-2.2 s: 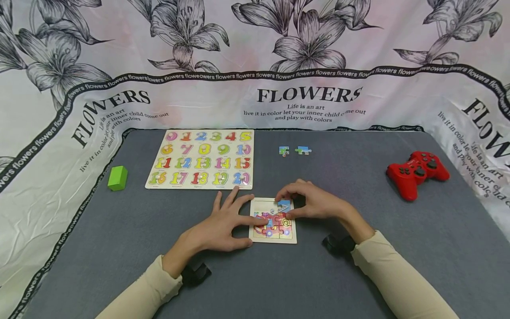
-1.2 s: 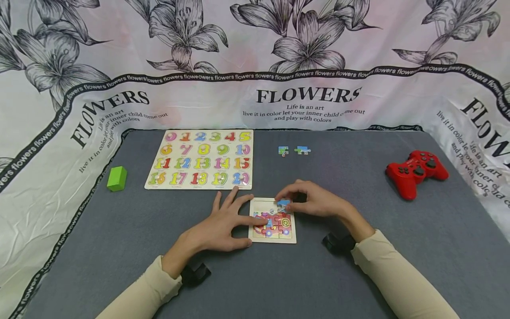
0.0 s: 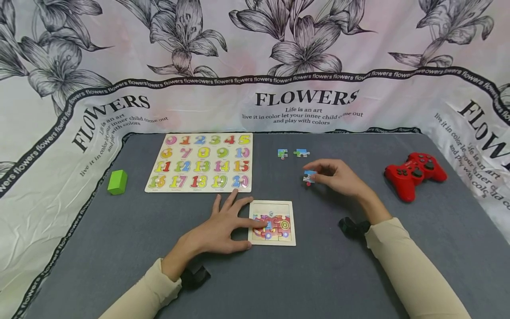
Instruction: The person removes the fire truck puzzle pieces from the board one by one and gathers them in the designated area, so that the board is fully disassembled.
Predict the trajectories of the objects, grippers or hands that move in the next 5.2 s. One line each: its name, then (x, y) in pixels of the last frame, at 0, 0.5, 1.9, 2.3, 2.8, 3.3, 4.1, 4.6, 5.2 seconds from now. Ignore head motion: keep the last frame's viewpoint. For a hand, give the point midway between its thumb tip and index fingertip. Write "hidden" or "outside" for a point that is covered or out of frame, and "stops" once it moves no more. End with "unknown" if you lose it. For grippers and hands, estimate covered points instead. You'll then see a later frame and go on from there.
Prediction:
blue puzzle piece with red tab: (309, 177) (322, 160) (319, 153) stops
right hand: (311, 173) (324, 155) (322, 153) (323, 153) (324, 152) (325, 148) (292, 183) (269, 216) (269, 218)

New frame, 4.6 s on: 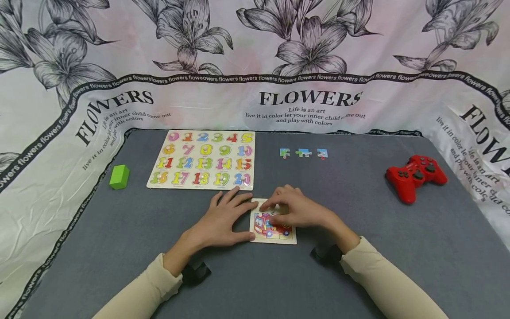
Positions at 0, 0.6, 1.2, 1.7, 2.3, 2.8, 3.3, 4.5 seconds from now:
red truck cab puzzle piece: (261, 220) (260, 220) (261, 220) (261, 218) (261, 219) (262, 218) (262, 218) (285, 180)
right hand: (271, 215) (270, 217) (270, 218) (270, 217) (270, 217) (268, 217) (267, 218) (289, 177)

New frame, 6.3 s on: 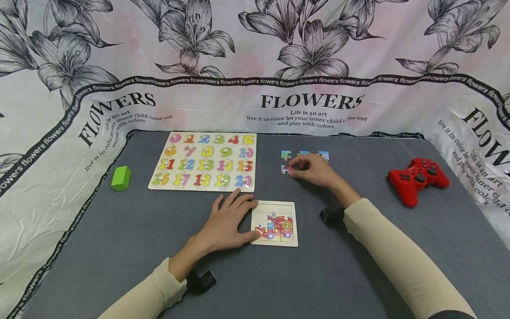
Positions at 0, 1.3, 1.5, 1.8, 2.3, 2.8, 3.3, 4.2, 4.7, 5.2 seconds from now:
red and blue truck body puzzle piece: (274, 222) (274, 222) (274, 222) (274, 222) (274, 222) (274, 221) (274, 222) (273, 221) (272, 218) (279, 210)
right hand: (293, 170) (290, 181) (286, 193) (279, 209) (278, 216) (278, 217) (277, 218) (276, 219) (275, 215) (280, 203)

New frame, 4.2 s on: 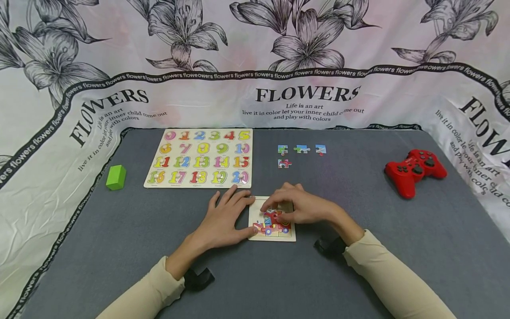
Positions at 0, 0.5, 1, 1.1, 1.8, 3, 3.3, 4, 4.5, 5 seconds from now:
red and blue truck body puzzle piece: (271, 216) (270, 213) (276, 206) (277, 203) (298, 181) (303, 163) stops
right hand: (273, 214) (272, 210) (277, 199) (279, 197) (299, 176) (304, 159) (306, 161) stops

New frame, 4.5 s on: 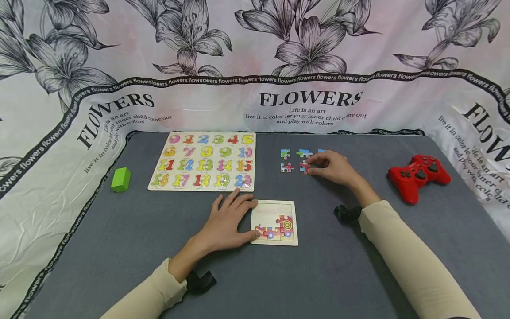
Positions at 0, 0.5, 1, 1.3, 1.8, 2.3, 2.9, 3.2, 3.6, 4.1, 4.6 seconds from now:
right hand: (311, 167) (311, 166) (309, 164) (303, 174) (291, 197) (287, 218) (287, 223) stops

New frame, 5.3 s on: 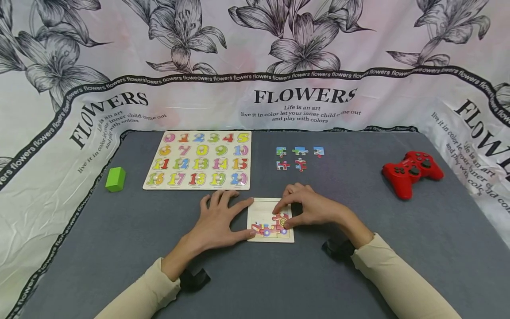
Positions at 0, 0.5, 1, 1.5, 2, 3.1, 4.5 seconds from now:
red puzzle piece with yellow hose reel: (282, 221) (282, 221) (281, 220) (281, 219) (281, 219) (312, 178) (318, 165)
right hand: (282, 221) (283, 221) (283, 221) (283, 221) (282, 221) (314, 179) (322, 165)

